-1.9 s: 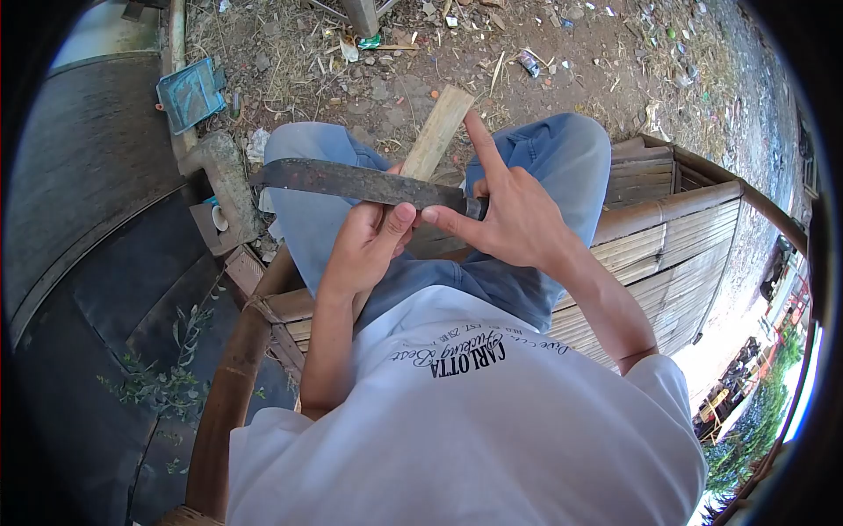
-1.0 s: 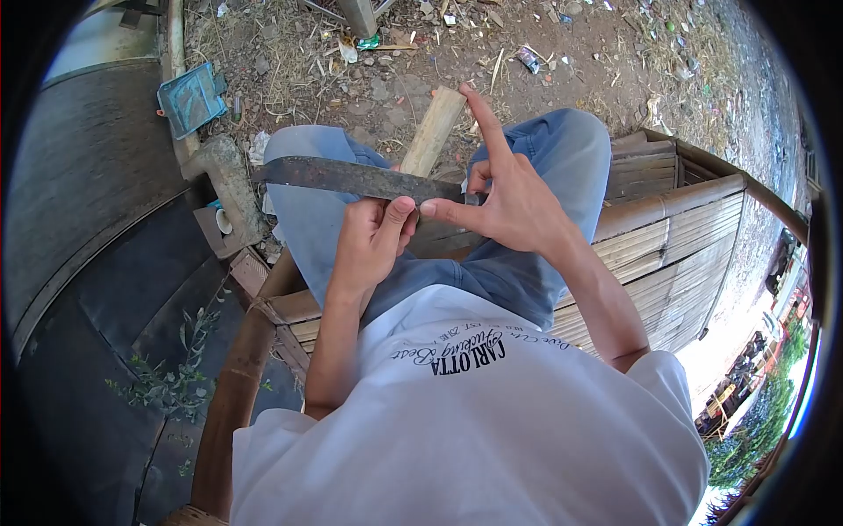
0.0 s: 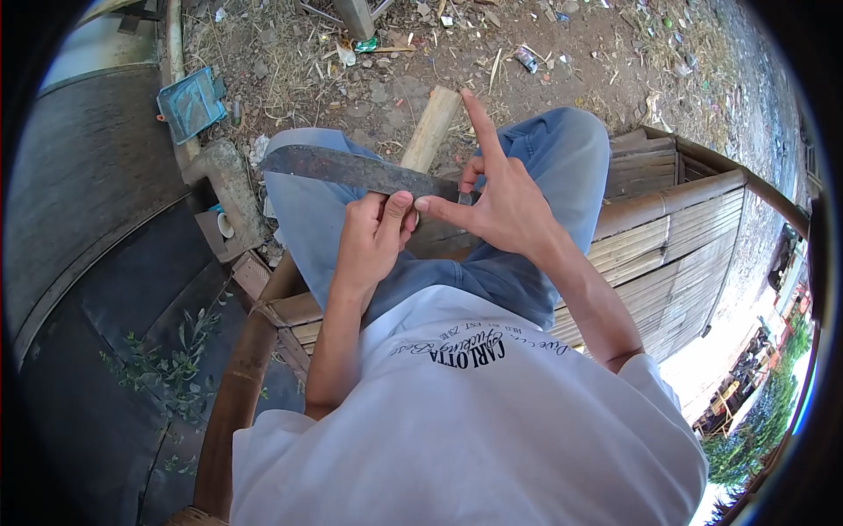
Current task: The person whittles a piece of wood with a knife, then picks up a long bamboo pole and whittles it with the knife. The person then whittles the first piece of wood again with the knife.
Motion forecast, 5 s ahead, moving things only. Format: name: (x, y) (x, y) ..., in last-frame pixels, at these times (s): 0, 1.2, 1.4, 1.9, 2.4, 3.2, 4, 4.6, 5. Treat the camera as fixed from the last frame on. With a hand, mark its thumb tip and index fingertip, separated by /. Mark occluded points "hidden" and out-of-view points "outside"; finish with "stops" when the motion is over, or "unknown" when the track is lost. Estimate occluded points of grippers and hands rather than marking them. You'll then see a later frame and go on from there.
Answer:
left hand: (405, 184)/(411, 215) (405, 188)/(412, 212) (400, 188)/(413, 214) (403, 187)/(412, 213) (391, 178)/(409, 207) (398, 187)/(410, 212) (386, 192)/(404, 215) (382, 189)/(403, 216) (378, 182)/(397, 210)
right hand: (425, 207)/(475, 96) (422, 207)/(462, 131) (423, 210)/(444, 172) (425, 209)/(469, 210) (416, 201)/(459, 195) (418, 206)/(461, 204) (408, 216)/(446, 223) (406, 217)/(446, 226) (404, 200)/(448, 203)

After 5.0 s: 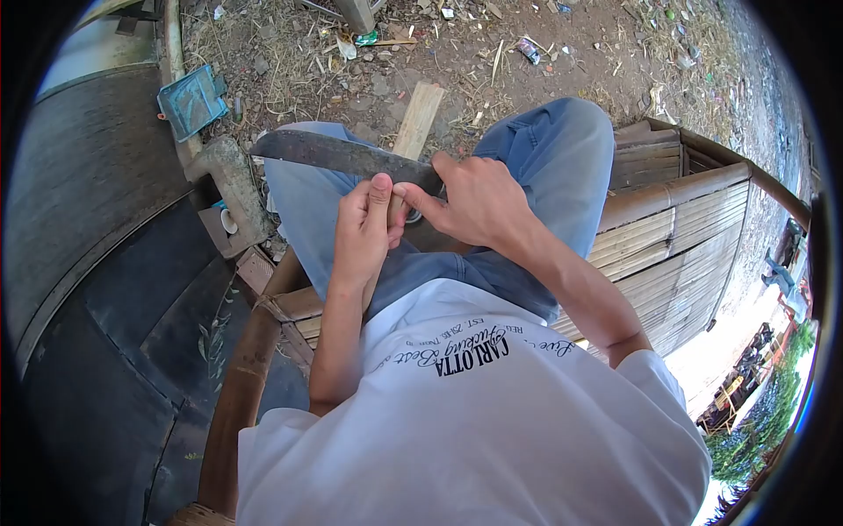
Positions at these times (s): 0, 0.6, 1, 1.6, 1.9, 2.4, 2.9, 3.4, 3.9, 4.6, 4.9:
large dark-bladed knife: (365, 159) (367, 169) (363, 161) (361, 176) (358, 168) (361, 162) (364, 171) (370, 167) (419, 136) (393, 157) (398, 112)
pale piece of wood: (406, 153) (404, 158) (403, 157) (403, 165) (400, 162) (402, 160) (411, 167) (411, 163) (403, 156) (421, 168) (411, 157)
left hand: (379, 175)/(398, 203) (384, 182)/(405, 178) (379, 178)/(398, 208) (379, 190)/(397, 165) (376, 184)/(395, 165) (376, 179)/(398, 205) (382, 184)/(408, 201) (389, 182)/(408, 208) (404, 178)/(406, 170) (423, 186)/(415, 178) (413, 182)/(405, 175)
right hand: (406, 193)/(451, 195) (405, 207)/(449, 214) (405, 199)/(447, 197) (401, 214)/(437, 226) (398, 209)/(432, 213) (400, 204)/(442, 211) (403, 211)/(440, 220) (408, 202)/(446, 208) (474, 186)/(486, 154) (465, 178)/(465, 158) (463, 151)/(468, 134)

